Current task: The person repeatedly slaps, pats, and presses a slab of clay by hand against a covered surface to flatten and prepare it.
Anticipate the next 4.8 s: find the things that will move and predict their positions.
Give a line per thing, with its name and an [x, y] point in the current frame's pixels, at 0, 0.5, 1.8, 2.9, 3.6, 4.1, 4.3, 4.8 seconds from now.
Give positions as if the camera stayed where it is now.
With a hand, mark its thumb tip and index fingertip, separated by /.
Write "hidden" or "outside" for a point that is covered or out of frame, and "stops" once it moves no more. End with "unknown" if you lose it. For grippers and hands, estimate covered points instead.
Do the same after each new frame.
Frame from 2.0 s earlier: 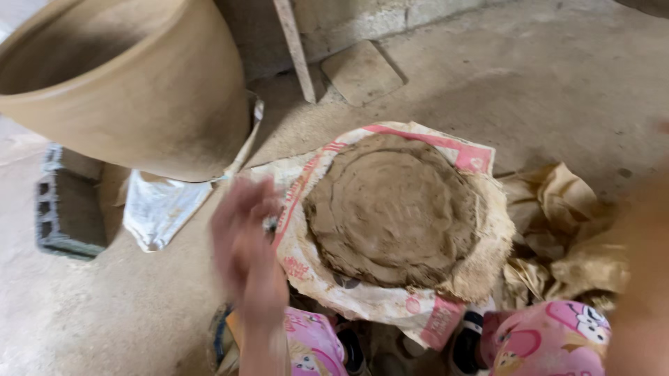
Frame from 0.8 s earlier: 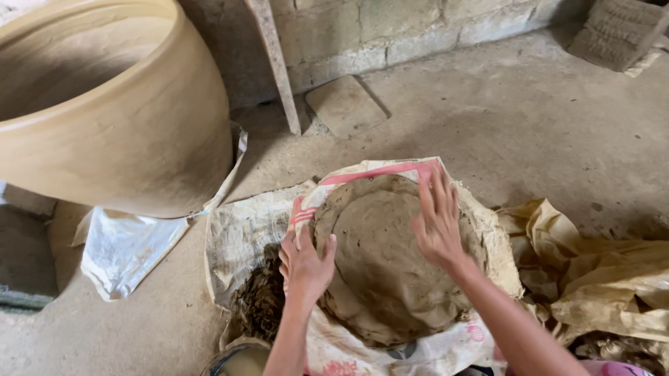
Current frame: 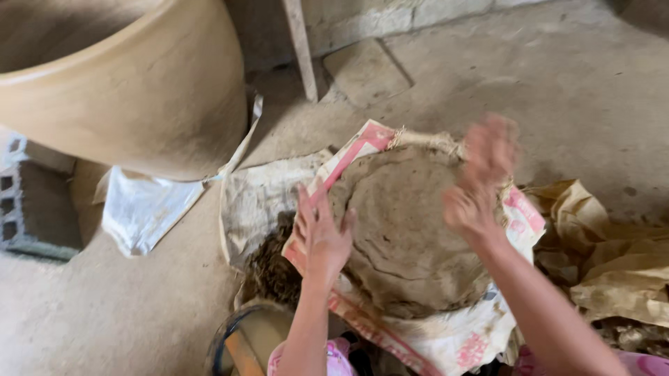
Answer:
round brown clay slab: [412, 230] [411, 227] [409, 225] [407, 220] [404, 219] [411, 215] [413, 214] [417, 212]
wheel top covered with a white and red cement sack: [414, 245] [417, 241] [410, 234] [409, 235] [404, 232] [416, 230] [420, 226] [423, 226]
left hand: [349, 213]/[314, 183] [346, 208]/[308, 178] [339, 203]/[296, 175] [334, 201]/[295, 171] [337, 198]/[295, 170] [338, 194]/[295, 167] [336, 195]/[292, 169] [333, 193]/[288, 166]
right hand: [425, 201]/[435, 161] [426, 207]/[434, 165] [424, 166]/[430, 148] [408, 227]/[408, 195] [421, 185]/[423, 163] [418, 195]/[434, 156] [407, 236]/[409, 201] [409, 235]/[411, 202]

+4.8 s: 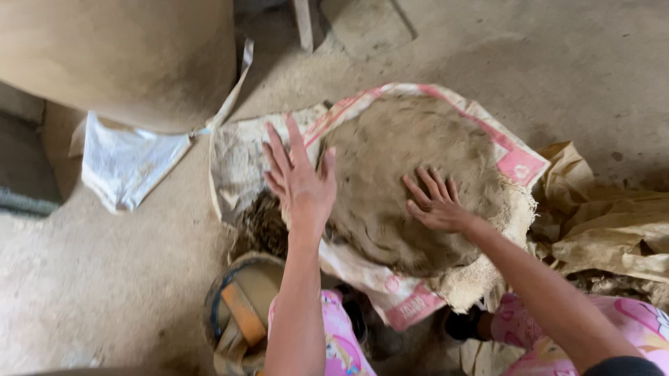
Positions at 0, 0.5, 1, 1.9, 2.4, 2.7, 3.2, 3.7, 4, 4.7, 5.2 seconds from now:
wheel top covered with a white and red cement sack: [414, 198] [412, 201] [415, 198] [408, 203] [412, 193] [411, 191] [409, 194] [407, 184] [409, 187] [410, 191] [415, 189]
right hand: [403, 205]/[406, 173] [412, 196]/[416, 166] [418, 170]/[417, 154] [411, 179]/[406, 161] [415, 165]/[405, 154] [401, 200]/[409, 167] [402, 193]/[414, 157] [405, 185]/[410, 156] [410, 189]/[420, 157] [412, 175]/[416, 155] [421, 171]/[430, 142]

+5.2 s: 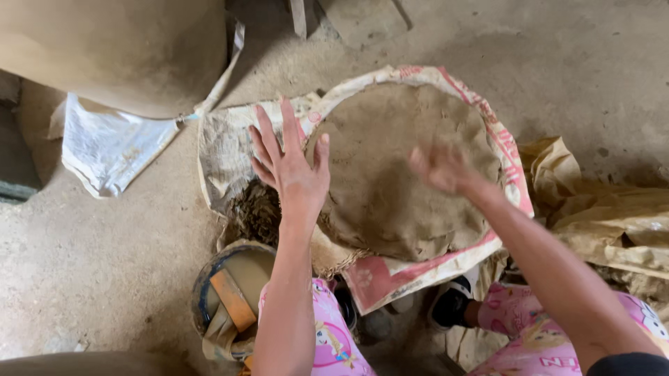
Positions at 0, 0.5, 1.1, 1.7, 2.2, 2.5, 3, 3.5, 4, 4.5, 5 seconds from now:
wheel top covered with a white and red cement sack: [408, 184] [402, 184] [399, 182] [406, 175] [410, 185] [401, 185] [407, 181] [406, 176] [406, 175] [397, 182] [398, 174]
right hand: [414, 165]/[423, 136] [423, 158]/[430, 132] [408, 186]/[422, 153] [391, 201]/[398, 168] [395, 199]/[397, 169] [384, 202]/[400, 165] [387, 208]/[398, 172] [390, 206]/[399, 173] [389, 201]/[389, 176] [407, 183]/[410, 164] [424, 169]/[432, 149]

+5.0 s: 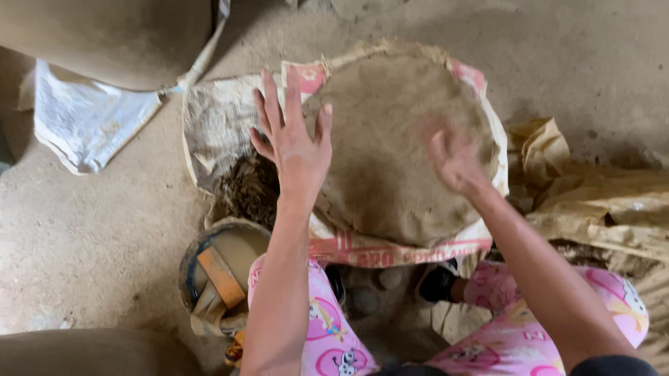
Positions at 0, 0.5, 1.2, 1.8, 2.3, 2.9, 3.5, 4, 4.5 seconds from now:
right hand: [424, 152]/[433, 132] [429, 144]/[446, 111] [401, 179]/[406, 149] [419, 158]/[433, 126] [414, 158]/[429, 126] [394, 190]/[409, 152] [409, 178]/[414, 149] [420, 160]/[434, 134] [410, 163]/[422, 130]

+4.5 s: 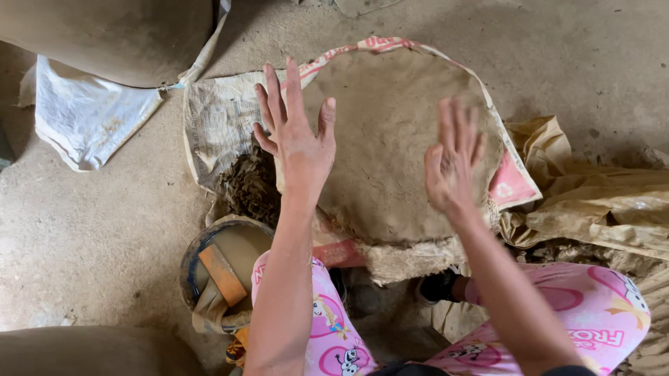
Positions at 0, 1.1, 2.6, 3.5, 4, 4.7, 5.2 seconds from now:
left hand: [332, 103]/[293, 64] [334, 101]/[291, 62] [328, 97]/[278, 59] [329, 99]/[284, 62] [328, 96]/[281, 59] [326, 96]/[280, 56] [332, 98]/[286, 60]
right hand: [412, 166]/[424, 133] [395, 190]/[409, 153] [407, 173]/[407, 149] [413, 169]/[432, 145] [410, 176]/[428, 142] [401, 189]/[407, 157] [412, 186]/[417, 158]

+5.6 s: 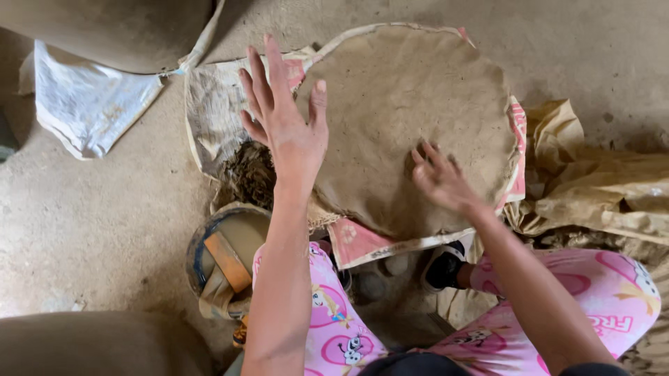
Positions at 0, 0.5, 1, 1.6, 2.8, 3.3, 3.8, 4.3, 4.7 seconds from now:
round brown clay slab: [408, 134] [404, 129] [427, 107] [421, 148] [419, 126] [422, 133] [414, 132] [412, 128] [417, 127]
wheel top covered with a white and red cement sack: [408, 142] [399, 144] [423, 119] [419, 150] [423, 130] [426, 137] [422, 140] [416, 136] [421, 135]
left hand: [323, 72]/[270, 32] [370, 101]/[332, 72] [387, 104]/[360, 77] [422, 101]/[405, 73] [435, 74]/[417, 36] [426, 88]/[411, 52] [430, 95]/[408, 60] [424, 103]/[409, 64] [435, 81]/[416, 45]
right hand: [414, 164]/[425, 136] [396, 185]/[423, 145] [409, 160]/[429, 124] [470, 121]/[482, 81] [455, 161]/[454, 152] [461, 144]/[457, 121] [465, 134]/[465, 107] [463, 128]/[468, 94] [469, 107]/[482, 61]

